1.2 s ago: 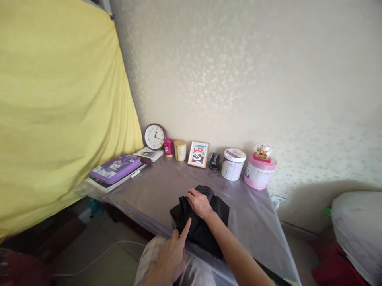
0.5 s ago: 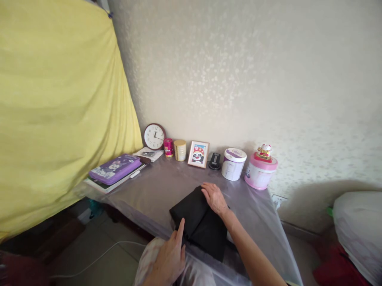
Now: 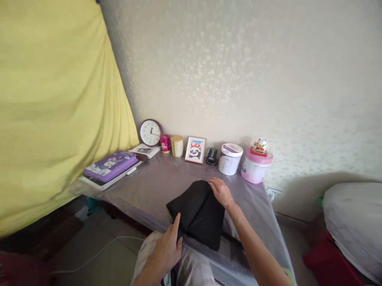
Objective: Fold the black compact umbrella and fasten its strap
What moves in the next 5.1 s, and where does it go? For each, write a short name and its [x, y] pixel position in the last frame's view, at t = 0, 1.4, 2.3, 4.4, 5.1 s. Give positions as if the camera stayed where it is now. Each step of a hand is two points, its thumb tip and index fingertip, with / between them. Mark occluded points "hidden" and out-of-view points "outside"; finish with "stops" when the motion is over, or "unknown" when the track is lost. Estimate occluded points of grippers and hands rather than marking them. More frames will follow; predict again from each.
right hand: [211, 183]/[207, 182] [191, 189]/[186, 188] [183, 203]/[179, 200] [215, 212]/[206, 210] [183, 194]/[180, 195]

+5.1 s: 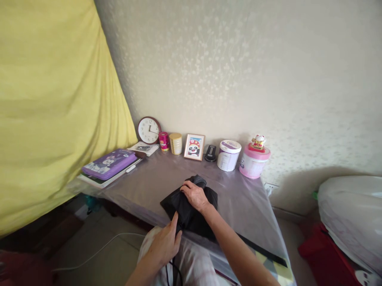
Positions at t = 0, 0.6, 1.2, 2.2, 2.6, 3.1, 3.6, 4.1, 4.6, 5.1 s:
black compact umbrella: [189, 207] [189, 206] [190, 207] [187, 204] [188, 206] [188, 206] [195, 207] [201, 207] [197, 210] [193, 207]
left hand: [178, 231]/[177, 213] [178, 229]/[181, 208] [178, 229]/[177, 208] [180, 226]/[174, 209] [180, 228]/[175, 209] [181, 230]/[176, 209] [184, 247]/[191, 217] [197, 252]/[201, 216] [210, 252]/[210, 256] [198, 250]/[194, 229]
right hand: [183, 190]/[180, 190] [181, 193]/[178, 192] [194, 180]/[192, 179] [202, 209]/[195, 206] [213, 198]/[208, 192] [203, 198]/[200, 194] [202, 189]/[210, 182] [210, 186]/[220, 183] [206, 185]/[217, 177] [191, 194]/[210, 178]

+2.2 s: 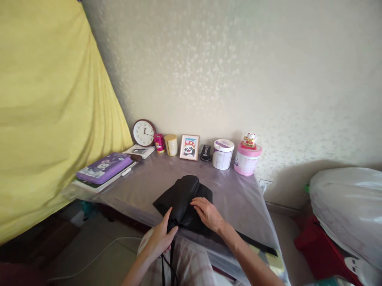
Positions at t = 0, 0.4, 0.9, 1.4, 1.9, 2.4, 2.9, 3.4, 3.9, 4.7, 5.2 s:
black compact umbrella: [183, 203] [183, 205] [183, 205] [190, 206] [196, 205] [191, 208] [188, 205] [192, 209] [190, 209] [192, 213] [196, 211]
left hand: [176, 225]/[170, 208] [175, 226]/[171, 208] [176, 229]/[172, 208] [180, 244]/[186, 215] [192, 248]/[195, 213] [203, 247]/[203, 250] [194, 247]/[189, 227] [197, 247]/[206, 252] [200, 255]/[201, 247] [205, 263]/[206, 265] [194, 255]/[192, 237]
right hand: [197, 207]/[190, 205] [208, 196]/[204, 191] [198, 197]/[195, 193] [197, 188]/[205, 181] [204, 185]/[214, 181] [199, 183]/[210, 175] [185, 193]/[203, 177] [199, 192]/[212, 181] [189, 199]/[208, 181] [196, 202]/[205, 187] [195, 203]/[211, 188]

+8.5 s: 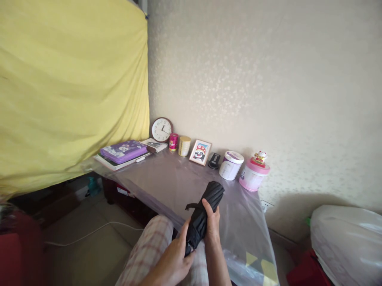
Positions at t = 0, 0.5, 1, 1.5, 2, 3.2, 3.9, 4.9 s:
black compact umbrella: [201, 217] [200, 216] [198, 219] [198, 214] [198, 215] [197, 206] [197, 208] [195, 207]
left hand: [193, 252]/[190, 219] [192, 254]/[188, 221] [198, 252]/[191, 223] [195, 238]/[188, 202] [196, 229]/[198, 206] [191, 219]/[197, 206] [191, 221]/[196, 204] [188, 220]/[186, 201]
right hand: [205, 200]/[207, 199] [201, 200]/[205, 198] [203, 200]/[204, 198] [202, 200]/[207, 199] [200, 200]/[216, 190] [208, 207]/[203, 207] [200, 201]/[198, 202] [213, 188]/[211, 189]

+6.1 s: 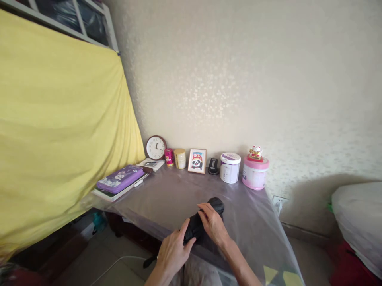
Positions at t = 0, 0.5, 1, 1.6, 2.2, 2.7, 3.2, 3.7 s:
black compact umbrella: [198, 223] [197, 225] [197, 224] [195, 223] [193, 219] [196, 220] [193, 214] [194, 214]
left hand: [191, 237]/[188, 220] [191, 243]/[186, 218] [189, 245]/[189, 218] [190, 240]/[187, 219] [189, 231]/[184, 218] [178, 239]/[184, 217] [172, 228]/[178, 210] [172, 226]/[174, 209]
right hand: [200, 212]/[195, 206] [198, 211]/[194, 212] [198, 211]/[195, 211] [196, 211]/[194, 213] [220, 226]/[221, 233] [220, 228]/[219, 232] stops

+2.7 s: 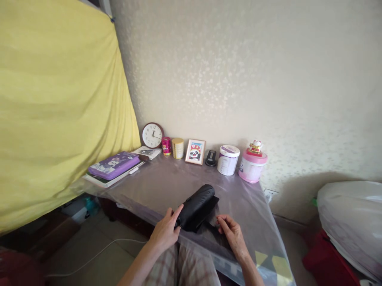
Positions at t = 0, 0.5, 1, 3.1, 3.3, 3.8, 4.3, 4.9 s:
black compact umbrella: [194, 209] [192, 203] [193, 204] [198, 198] [200, 202] [200, 207] [204, 213] [202, 211]
left hand: [176, 226]/[182, 205] [170, 215]/[176, 199] [170, 214]/[172, 198] [188, 218]/[185, 210] [186, 220]/[183, 207] [185, 225]/[183, 211] [185, 231]/[184, 214] [181, 234]/[182, 212]

